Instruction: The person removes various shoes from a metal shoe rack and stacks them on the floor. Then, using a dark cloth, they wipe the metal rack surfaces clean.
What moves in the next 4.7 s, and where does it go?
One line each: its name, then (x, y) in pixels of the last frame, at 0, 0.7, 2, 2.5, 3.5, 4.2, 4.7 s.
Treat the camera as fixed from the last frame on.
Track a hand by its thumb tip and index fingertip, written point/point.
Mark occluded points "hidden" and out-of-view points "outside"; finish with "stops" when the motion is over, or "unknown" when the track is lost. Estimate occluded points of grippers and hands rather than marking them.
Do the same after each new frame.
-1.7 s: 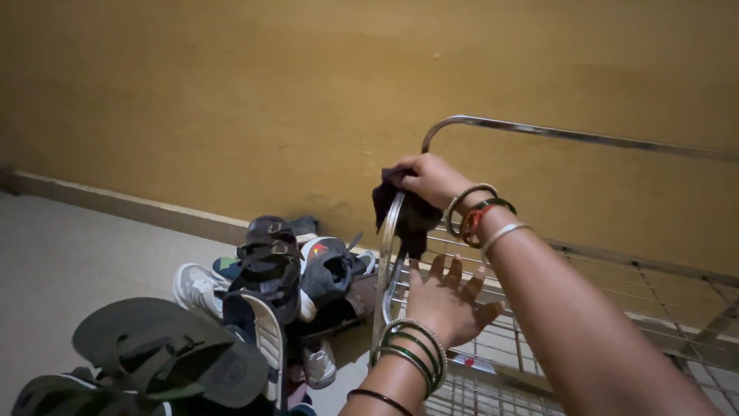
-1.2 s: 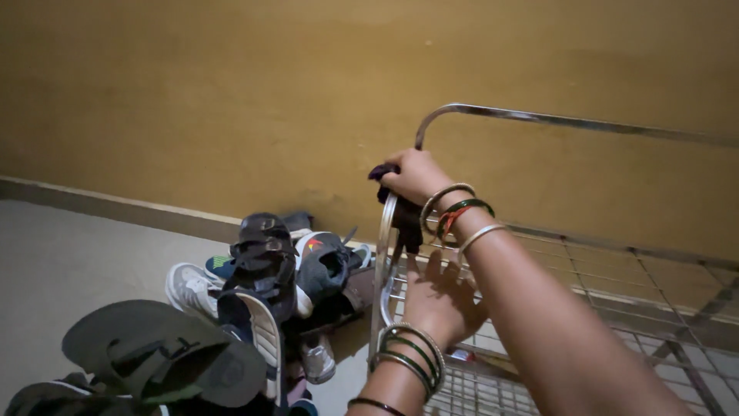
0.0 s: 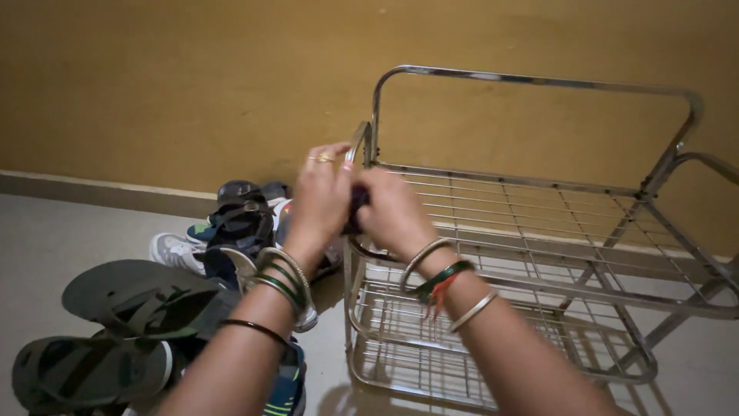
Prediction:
dark purple cloth: (357, 206) (405, 228) (637, 240) (426, 224) (383, 178) (448, 174) (521, 186)
left hand: (348, 162)/(345, 147) (398, 184)/(391, 167) (425, 218)/(414, 194) (399, 170)/(377, 160) (434, 191)/(392, 173) (448, 225)/(422, 199) (481, 224)/(452, 191)
right hand: (367, 207)/(360, 192) (399, 236)/(391, 223) (640, 237)/(632, 222) (393, 208)/(390, 191) (393, 180)/(375, 173) (448, 171)/(442, 168) (514, 183)/(512, 169)

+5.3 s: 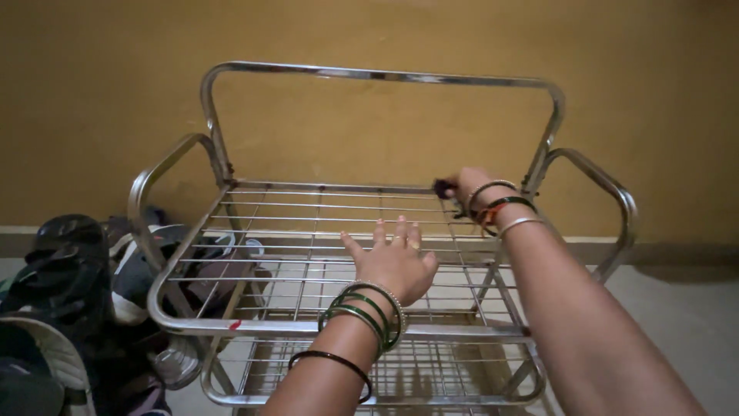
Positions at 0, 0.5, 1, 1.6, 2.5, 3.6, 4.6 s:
dark purple cloth: (448, 192) (505, 203) (533, 238) (544, 250) (563, 330) (564, 329) (513, 226)
left hand: (426, 253)/(414, 222) (426, 251)/(413, 221) (437, 244)/(420, 215) (453, 257)/(442, 228) (579, 295)/(561, 255) (550, 393)/(523, 336) (550, 382)/(514, 328)
right hand: (448, 194)/(443, 185) (522, 204)/(522, 198) (560, 244)/(554, 239) (557, 265)/(551, 247) (577, 293)/(598, 273) (578, 293)/(583, 284) (538, 213)/(533, 210)

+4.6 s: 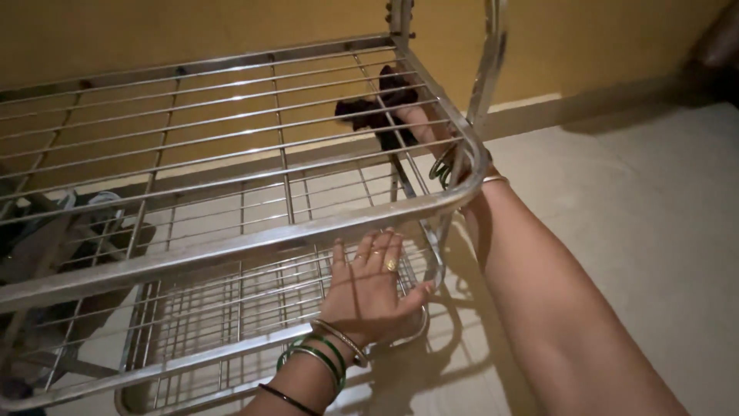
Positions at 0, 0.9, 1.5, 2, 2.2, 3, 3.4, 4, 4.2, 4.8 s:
dark purple cloth: (381, 110) (395, 122) (425, 78) (390, 146) (415, 144) (354, 171) (252, 181) (106, 237) outside outside
left hand: (425, 288)/(392, 235) (425, 283)/(389, 234) (421, 282)/(384, 238) (418, 277)/(384, 238) (417, 277)/(385, 232) (250, 327)/(247, 291) outside outside outside outside
right hand: (405, 87)/(404, 84) (385, 72)/(405, 54) (450, 59)/(463, 32) (406, 132)/(400, 116) (439, 121)/(434, 104) (350, 174)/(340, 143) (253, 198)/(252, 180) (100, 244)/(133, 235) outside outside

